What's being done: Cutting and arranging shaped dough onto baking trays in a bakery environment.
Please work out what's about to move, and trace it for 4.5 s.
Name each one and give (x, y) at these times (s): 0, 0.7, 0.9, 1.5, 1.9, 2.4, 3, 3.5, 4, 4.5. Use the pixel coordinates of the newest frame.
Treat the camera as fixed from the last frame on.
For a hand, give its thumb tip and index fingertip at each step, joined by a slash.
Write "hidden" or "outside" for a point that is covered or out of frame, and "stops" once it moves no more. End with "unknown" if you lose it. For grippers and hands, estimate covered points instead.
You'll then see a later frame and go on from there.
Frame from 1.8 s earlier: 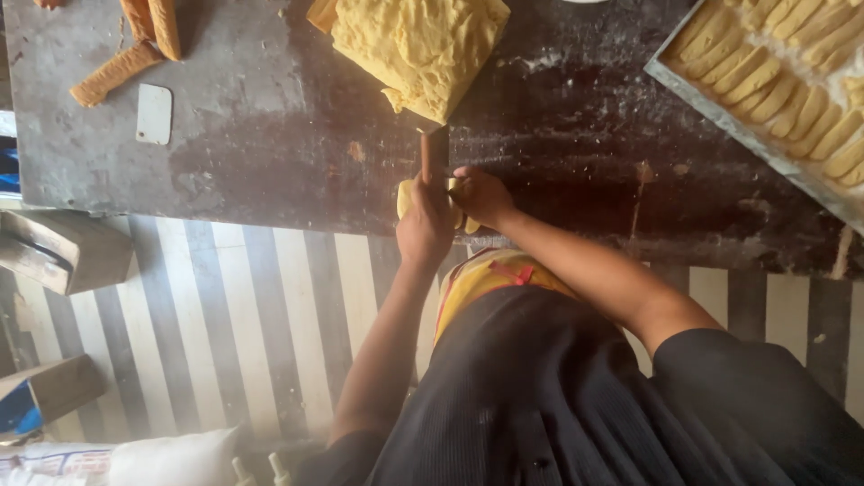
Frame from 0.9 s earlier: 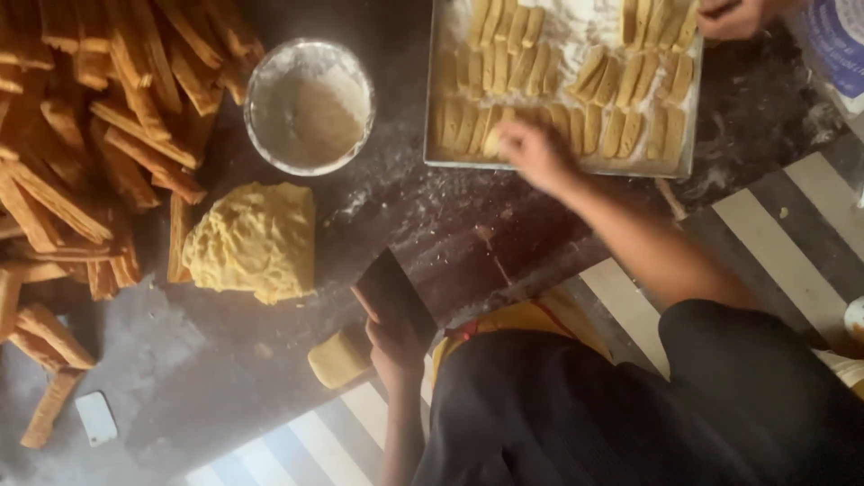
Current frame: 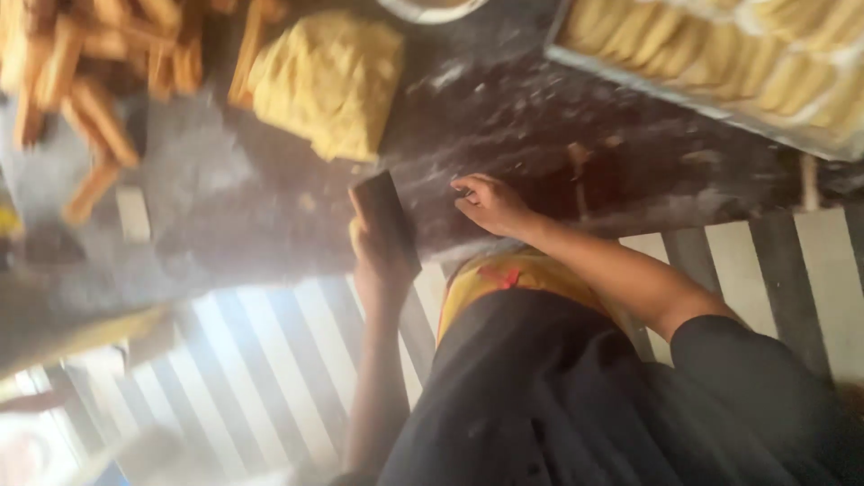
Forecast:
wooden-handled dough scraper: (385, 220) (377, 218) (376, 190) (373, 212) (383, 210) (367, 206) (427, 211) (434, 221) (395, 238) (339, 242)
cut dough strips: hidden hidden hidden (414, 220) (416, 230) (421, 215) (557, 143) outside hidden hidden
left hand: (405, 242)/(375, 217) (388, 249)/(369, 222) (394, 213)/(379, 208) (382, 240)/(363, 224) (391, 242)/(369, 220) (389, 228)/(358, 217) (428, 235)/(406, 213) (434, 246)/(412, 223) (404, 265)/(382, 250) (350, 262)/(341, 253)
right hand: (458, 203)/(454, 184) (393, 208)/(394, 201) (388, 207)/(397, 209) (400, 202)/(402, 189) (390, 206)/(395, 200) (417, 202)/(414, 202) (560, 139)/(559, 126) outside (442, 196)/(434, 176) (381, 259)/(357, 197)

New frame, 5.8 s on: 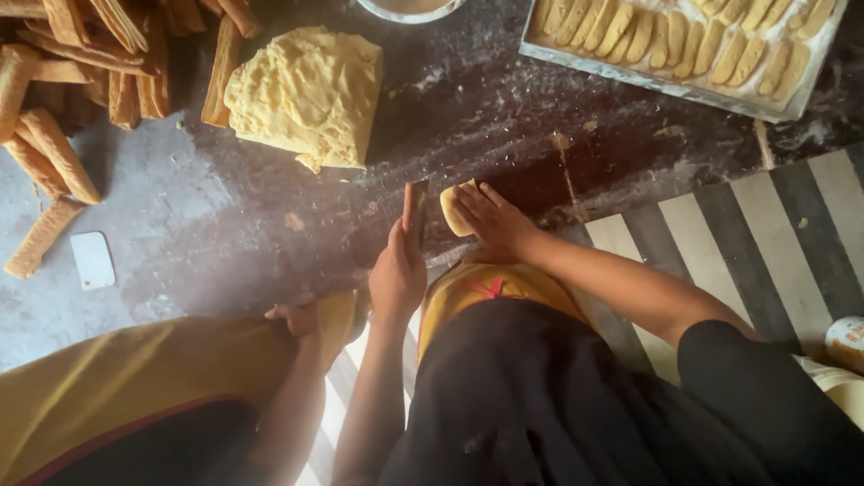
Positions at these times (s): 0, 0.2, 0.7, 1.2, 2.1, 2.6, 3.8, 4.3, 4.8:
wooden-handled dough scraper: (414, 216) (412, 217) (419, 220) (432, 208) (423, 196) (436, 206) (437, 210) (441, 215) (460, 230)
small dough block: (459, 209) (463, 205) (453, 202) (418, 233) stops
cut dough strips: hidden hidden hidden (453, 215) (465, 210) (465, 221) (579, 70) hidden hidden
left hand: (412, 241)/(401, 220) (415, 245)/(401, 220) (429, 243)/(409, 229) (442, 239)/(421, 223) (438, 230)/(412, 205) (444, 237)/(424, 215) (444, 229)/(406, 207) (448, 238)/(419, 220) (458, 243)/(443, 221)
right hand: (462, 262)/(454, 198) (460, 260)/(451, 195) (457, 264)/(437, 210) (453, 205)/(449, 182) (458, 186)/(457, 189) (448, 200)/(444, 186) (580, 66)/(575, 65) (529, 115)/(522, 102) (475, 165)/(474, 169)

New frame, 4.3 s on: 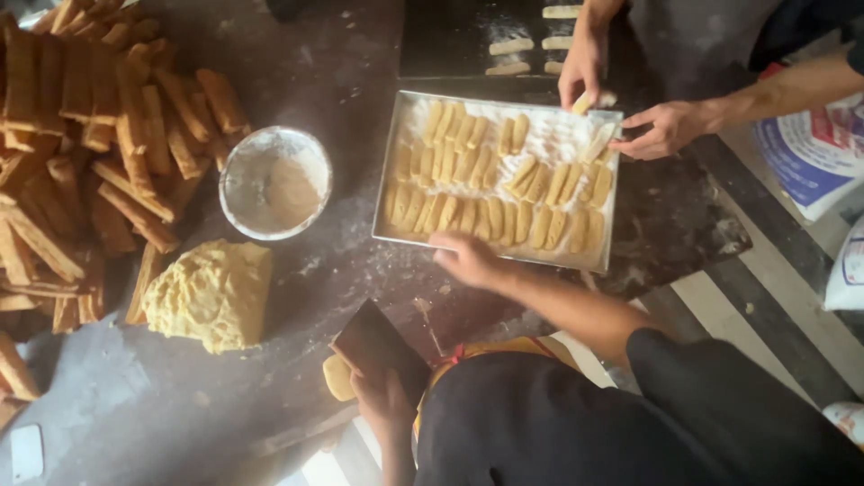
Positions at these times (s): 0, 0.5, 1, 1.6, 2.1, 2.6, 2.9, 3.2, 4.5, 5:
wooden-handled dough scraper: (381, 351) (395, 370) (366, 377) (331, 396) (331, 426) (335, 422) (337, 415) (341, 414) (333, 405) (337, 437)
round baked flatbread: hidden hidden hidden hidden hidden hidden hidden outside outside (401, 122)
left hand: (390, 371)/(361, 359) (396, 375)/(380, 357) (365, 376)/(356, 363) (333, 391)/(318, 385) (317, 414)/(322, 406) (314, 412)/(319, 401) (319, 408)/(328, 399) (319, 410)/(327, 399) (323, 404)/(304, 403) (344, 429)/(308, 419)
right hand: (439, 255)/(430, 246) (399, 304)/(401, 306) (393, 345)/(400, 343) (452, 304)/(461, 306) (476, 298)/(474, 293) (482, 303)/(476, 301) (480, 305)/(477, 305) (471, 300)/(475, 298) (466, 18)/(469, 26) (436, 145)/(434, 140)

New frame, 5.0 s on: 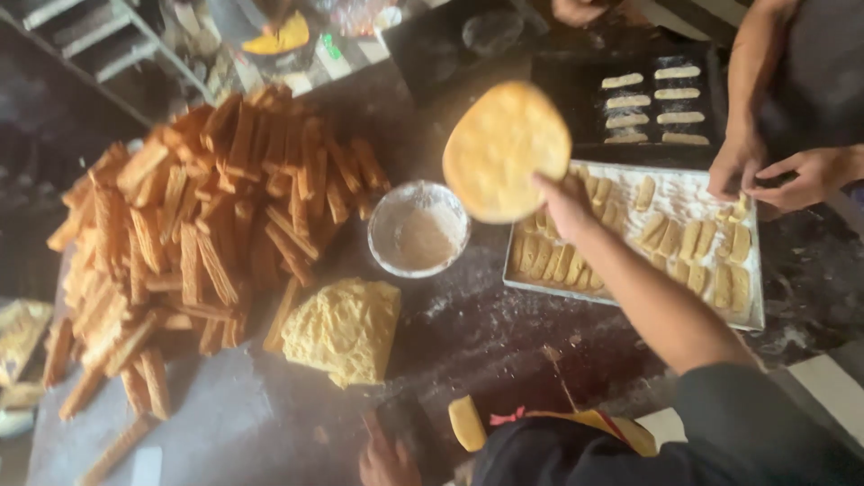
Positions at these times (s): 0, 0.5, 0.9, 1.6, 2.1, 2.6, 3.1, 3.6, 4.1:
wooden-handled dough scraper: (402, 432) (361, 394) stops
round baked flatbread: (506, 151) (451, 328) (453, 339) (434, 317) (443, 335) (441, 342) (438, 343) (440, 350) (444, 362)
left hand: (403, 435)/(372, 417) (425, 344)/(420, 333) (422, 345)/(419, 334) (397, 344)/(397, 336) (395, 356)/(402, 346) (400, 372)/(371, 347) (393, 370)/(364, 347) (388, 366)/(395, 361) (399, 361)/(397, 358)
right hand: (533, 174)/(529, 172) (484, 325)/(471, 308) (481, 330)/(468, 312) (484, 309)/(476, 308) (485, 308)/(476, 307) (484, 313)/(471, 311) (477, 327)/(467, 322) (477, 322)/(469, 316) (477, 331)/(468, 322)

